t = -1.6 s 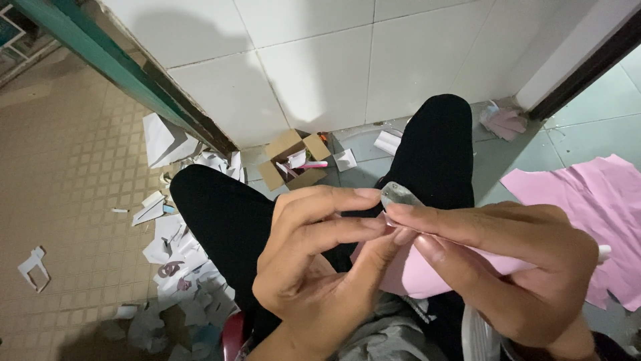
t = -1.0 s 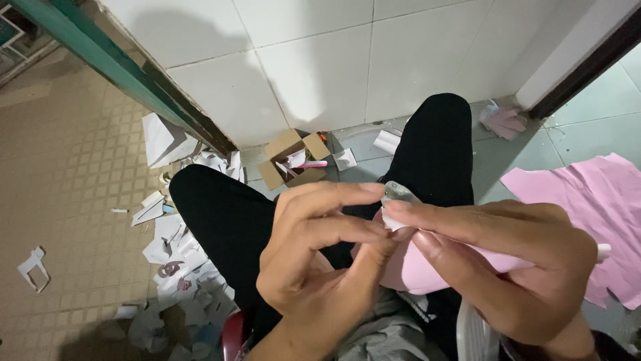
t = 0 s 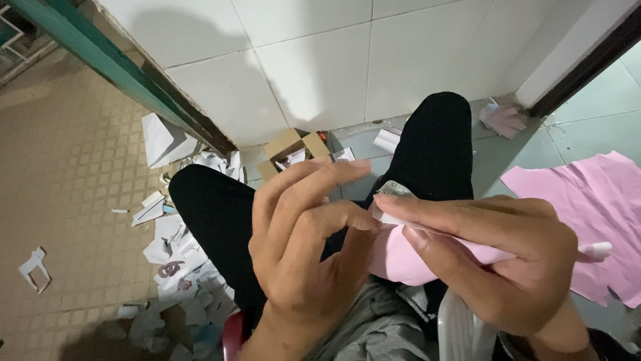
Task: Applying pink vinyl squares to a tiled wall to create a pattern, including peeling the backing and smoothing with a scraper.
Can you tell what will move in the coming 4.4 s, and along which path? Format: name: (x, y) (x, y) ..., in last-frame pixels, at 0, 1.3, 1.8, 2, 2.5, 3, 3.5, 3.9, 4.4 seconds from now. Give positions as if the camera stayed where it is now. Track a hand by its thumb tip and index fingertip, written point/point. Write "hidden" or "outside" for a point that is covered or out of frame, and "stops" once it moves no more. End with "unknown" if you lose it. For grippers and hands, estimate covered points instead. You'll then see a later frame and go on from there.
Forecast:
white plastic scraper: (461, 329) (482, 327) (474, 325) (472, 323) (466, 321) (463, 320) stops
left hand: (370, 196)/(367, 219) (399, 219)/(366, 243) (397, 230)/(363, 243) (388, 236)/(359, 243) (388, 230)/(352, 234) (372, 228)/(356, 235) (373, 207)/(369, 222) (370, 201)/(367, 221) (382, 205)/(368, 221)
right hand: (414, 226)/(396, 195) (429, 214)/(411, 185) (421, 222)/(405, 191) (419, 219)/(400, 188) stops

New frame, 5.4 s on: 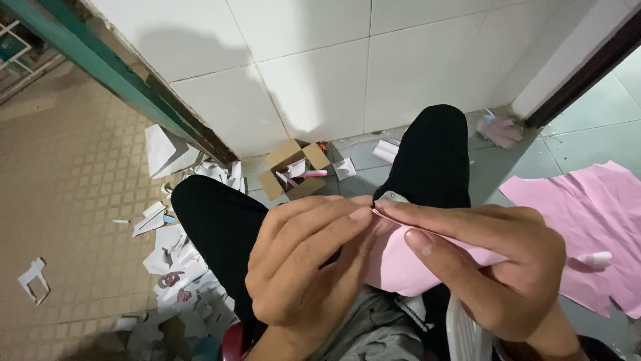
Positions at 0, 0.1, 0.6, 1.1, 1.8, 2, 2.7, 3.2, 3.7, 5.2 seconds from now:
pink vinyl square: (406, 261) (405, 261) (404, 263) (404, 263) (402, 261) (402, 262) (404, 257) (357, 321) (359, 347) (351, 280)
white plastic scraper: (463, 331) (462, 331) (460, 331) (459, 331) (456, 330) (456, 330) (464, 325) (534, 319) (457, 354) (442, 330)
left hand: (378, 219)/(366, 215) (380, 218)/(366, 211) (386, 218)/(364, 219) (381, 216)/(362, 224) (382, 216)/(362, 218) (382, 216)/(363, 217) (361, 205)/(363, 226) (349, 299)/(334, 278) (381, 300)/(373, 296) (338, 238)/(333, 237)
right hand: (413, 232)/(394, 204) (414, 232)/(395, 203) (411, 231)/(393, 201) (411, 230)/(394, 199) (410, 229)/(392, 200) (410, 231)/(393, 198) (414, 231)/(394, 207) (483, 223)/(436, 206) (393, 306)/(372, 290) (390, 251)/(401, 254)

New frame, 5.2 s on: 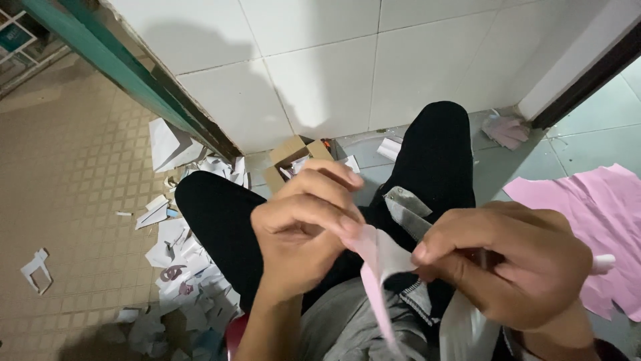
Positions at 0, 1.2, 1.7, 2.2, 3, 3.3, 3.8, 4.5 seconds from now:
pink vinyl square: (371, 276) (299, 256) (239, 239) (215, 206) (215, 180) (145, 133) (161, 110) (304, 151)
white backing paper: (396, 257) (386, 259) (372, 264) (377, 248) (373, 224) (441, 213) (360, 99) (386, 150)
white plastic scraper: (465, 329) (486, 323) (489, 325) (493, 323) (496, 318) (513, 302) (421, 131) (436, 130)
left hand: (359, 233)/(353, 231) (255, 219)/(248, 220) (197, 231)/(178, 209) (166, 208)/(147, 191) (153, 171)/(147, 170) (109, 151)/(101, 154) (156, 148)/(136, 141) (302, 162)/(302, 147)
right hand: (409, 247)/(421, 250) (443, 231)/(446, 239) (446, 233)/(451, 238) (450, 231)/(461, 227) (455, 222)/(461, 207) (506, 164)/(517, 169) (385, 82)/(381, 81) (404, 64)/(395, 42)

